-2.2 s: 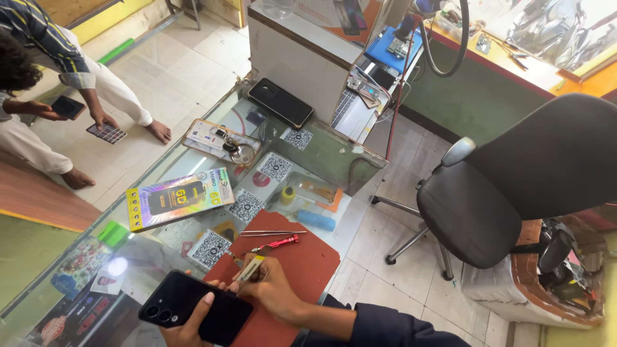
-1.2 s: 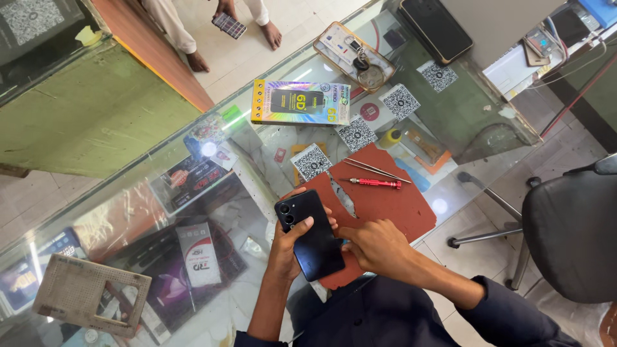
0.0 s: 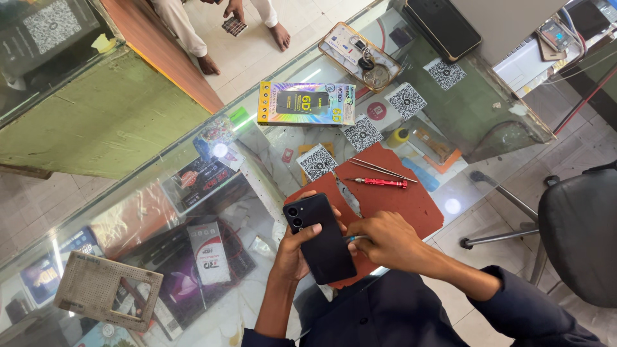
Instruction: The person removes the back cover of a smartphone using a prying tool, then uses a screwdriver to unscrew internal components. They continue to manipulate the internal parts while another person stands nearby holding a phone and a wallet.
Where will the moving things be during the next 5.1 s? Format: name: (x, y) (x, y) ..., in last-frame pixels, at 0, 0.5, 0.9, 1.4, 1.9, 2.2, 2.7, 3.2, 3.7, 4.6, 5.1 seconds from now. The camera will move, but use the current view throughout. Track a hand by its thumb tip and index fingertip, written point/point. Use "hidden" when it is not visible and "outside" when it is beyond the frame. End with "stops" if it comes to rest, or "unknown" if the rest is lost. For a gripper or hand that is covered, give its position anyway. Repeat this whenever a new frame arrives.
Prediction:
black smartphone: (320, 238) (319, 238) (318, 238) (326, 246) (327, 254) (329, 258) (323, 254) (325, 246) (325, 251) (327, 250) (332, 246)
dark phone back cover: (320, 238) (319, 238) (318, 238) (326, 246) (327, 254) (329, 258) (323, 254) (326, 248) (326, 254) (327, 249) (331, 242)
yellow cutter prying tool: (355, 238) (347, 230) (352, 227) (358, 223) (358, 230) (367, 224) (383, 212) (341, 219) (343, 232) (326, 245) (325, 252)
left hand: (320, 226)/(316, 190) (321, 228)/(319, 194) (318, 227)/(314, 193) (325, 232)/(327, 200) (287, 219)/(348, 216) (288, 218)/(351, 220) (281, 225)/(341, 216) (332, 230)/(333, 216) (330, 236)/(329, 218) (334, 247)/(333, 221) (338, 253)/(334, 230)
right hand: (353, 245)/(350, 239) (350, 234)/(345, 225) (354, 237)/(347, 228) (349, 231)/(348, 221) (353, 235)/(346, 218) (361, 230)/(355, 225) (359, 222)/(364, 211) (322, 224)/(332, 209) (327, 227)/(328, 229) (331, 242)/(330, 245) (329, 264)/(330, 256)

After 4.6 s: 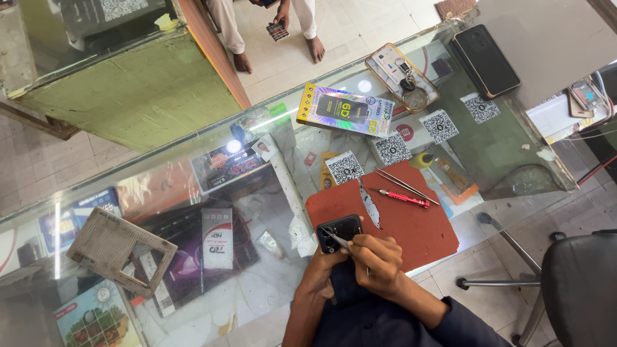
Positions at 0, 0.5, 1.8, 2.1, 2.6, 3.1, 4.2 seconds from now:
dark phone back cover: (342, 251) (345, 246) (340, 250) (342, 259) (340, 260) (337, 262) (345, 279)
yellow cutter prying tool: (347, 245) (346, 251) (344, 242) (347, 252) (345, 254) (345, 258) (361, 263)
left hand: (350, 250)/(352, 226) (350, 258)/(349, 236) (323, 217)/(346, 221) (331, 227)/(344, 236) (329, 227)/(341, 236) (328, 226)/(340, 236) (324, 223)/(338, 234)
right hand: (352, 243)/(352, 245) (348, 263)/(351, 256) (348, 256)/(347, 251) (353, 260)/(352, 263) (355, 268)/(349, 264) (355, 275)/(349, 268) (355, 290)/(357, 288)

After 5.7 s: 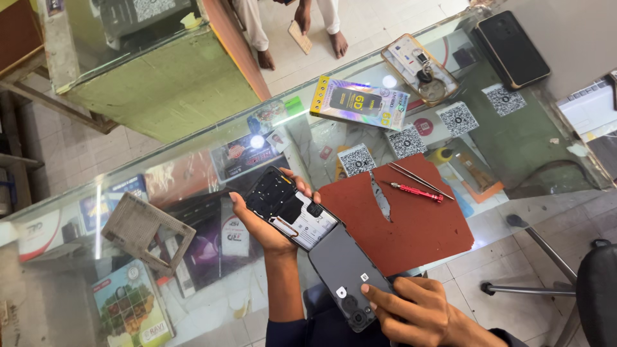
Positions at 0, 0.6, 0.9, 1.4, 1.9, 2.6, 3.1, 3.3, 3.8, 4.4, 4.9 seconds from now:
black smartphone: (292, 209) (272, 212) (270, 211) (259, 215) (262, 224) (331, 230) (344, 233) (343, 242) (349, 239) stops
dark phone back cover: (350, 276) (344, 274) (343, 273) (345, 275) (384, 224) (347, 167) (347, 162) stops
yellow cutter prying tool: hidden hidden hidden hidden hidden (382, 216) (446, 179) stops
red screwdriver: (415, 191) (415, 191) (415, 191) (415, 191) (415, 191) (415, 191) (415, 191) (415, 191) (421, 192) (402, 208) (384, 196)
left hand: (225, 195)/(287, 175) (203, 207)/(254, 179) (203, 206)/(251, 179) (195, 211)/(236, 184) (196, 219)/(243, 191) (284, 195)/(335, 189) (308, 195)/(334, 193) (320, 197)/(325, 198) (341, 207)/(327, 200) (351, 224)/(326, 200) (353, 228)/(331, 197)
right hand: (373, 296)/(400, 315) (371, 299)/(398, 314) (370, 297)/(395, 311) (378, 298)/(398, 307) (409, 241)/(424, 260) (377, 211)/(365, 195) (445, 193)/(439, 165) (442, 187)/(436, 171) (423, 196)/(429, 192) (405, 205)/(405, 202) (383, 190)/(384, 190)

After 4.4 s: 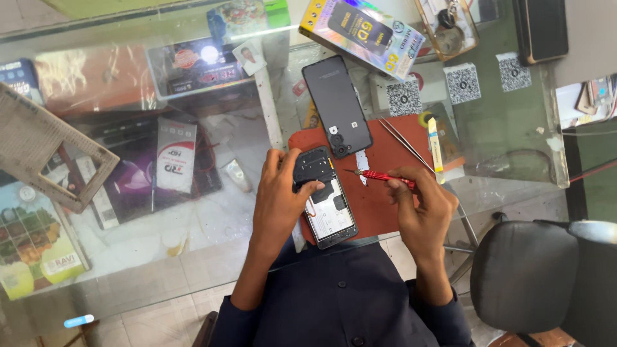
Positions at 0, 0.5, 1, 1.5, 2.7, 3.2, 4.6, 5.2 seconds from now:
red screwdriver: (384, 177) (366, 159) hidden hidden hidden hidden (361, 182) (349, 180)
left hand: (323, 185)/(298, 152) (324, 190)/(305, 149) (324, 192)/(304, 151) (320, 192)/(300, 153) (324, 197)/(316, 164) (323, 197)/(311, 161) (330, 149)/(331, 146) (346, 130)/(348, 123)
right hand: (393, 176)/(393, 173) (372, 155)/(373, 155) (327, 180)/(320, 170) (326, 171)/(326, 163) (328, 172)/(316, 158) (328, 161)/(344, 157) (355, 188)/(355, 178) (344, 186)/(346, 179)

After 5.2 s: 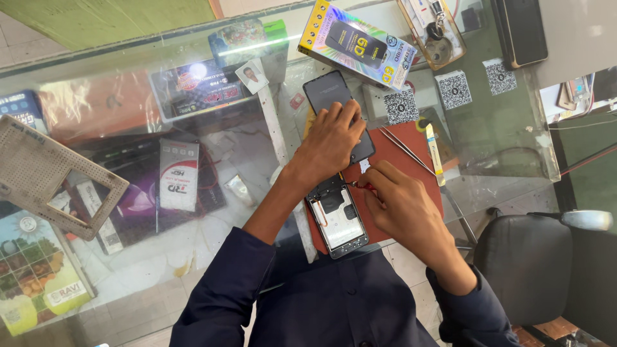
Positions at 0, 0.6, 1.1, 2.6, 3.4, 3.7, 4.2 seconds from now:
red screwdriver: (366, 186) (351, 186) hidden (358, 180) (375, 181) (423, 177) (362, 189)
left hand: (356, 138)/(358, 131) (307, 159)/(305, 152) (316, 167)/(316, 157) (336, 190)/(337, 177) (349, 190)/(352, 182) (361, 154)/(362, 151) (314, 171)/(318, 153)
right hand: (362, 192)/(364, 185) (347, 199)/(349, 183) (351, 193)/(340, 182) (357, 183)/(360, 166) (375, 182)/(388, 166) (405, 177)/(440, 163) (351, 195)/(373, 169)

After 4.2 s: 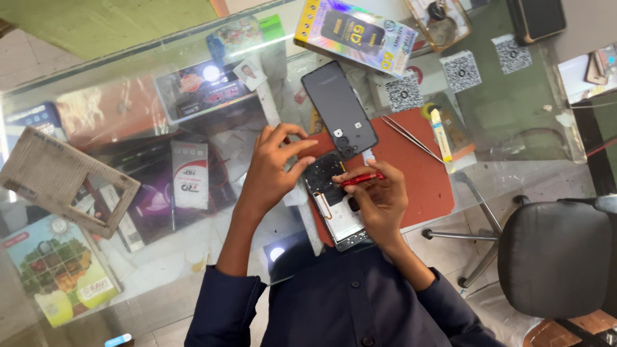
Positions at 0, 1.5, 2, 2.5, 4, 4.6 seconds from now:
red screwdriver: (361, 178) hidden hidden hidden hidden (319, 188)
left hand: (312, 163)/(315, 145) (301, 174)/(302, 163) stops
right hand: (350, 185)/(370, 158) (311, 199)/(300, 194) (313, 197)/(310, 189) (306, 193)/(316, 182) (315, 195)/(313, 190) (312, 192)/(316, 183)

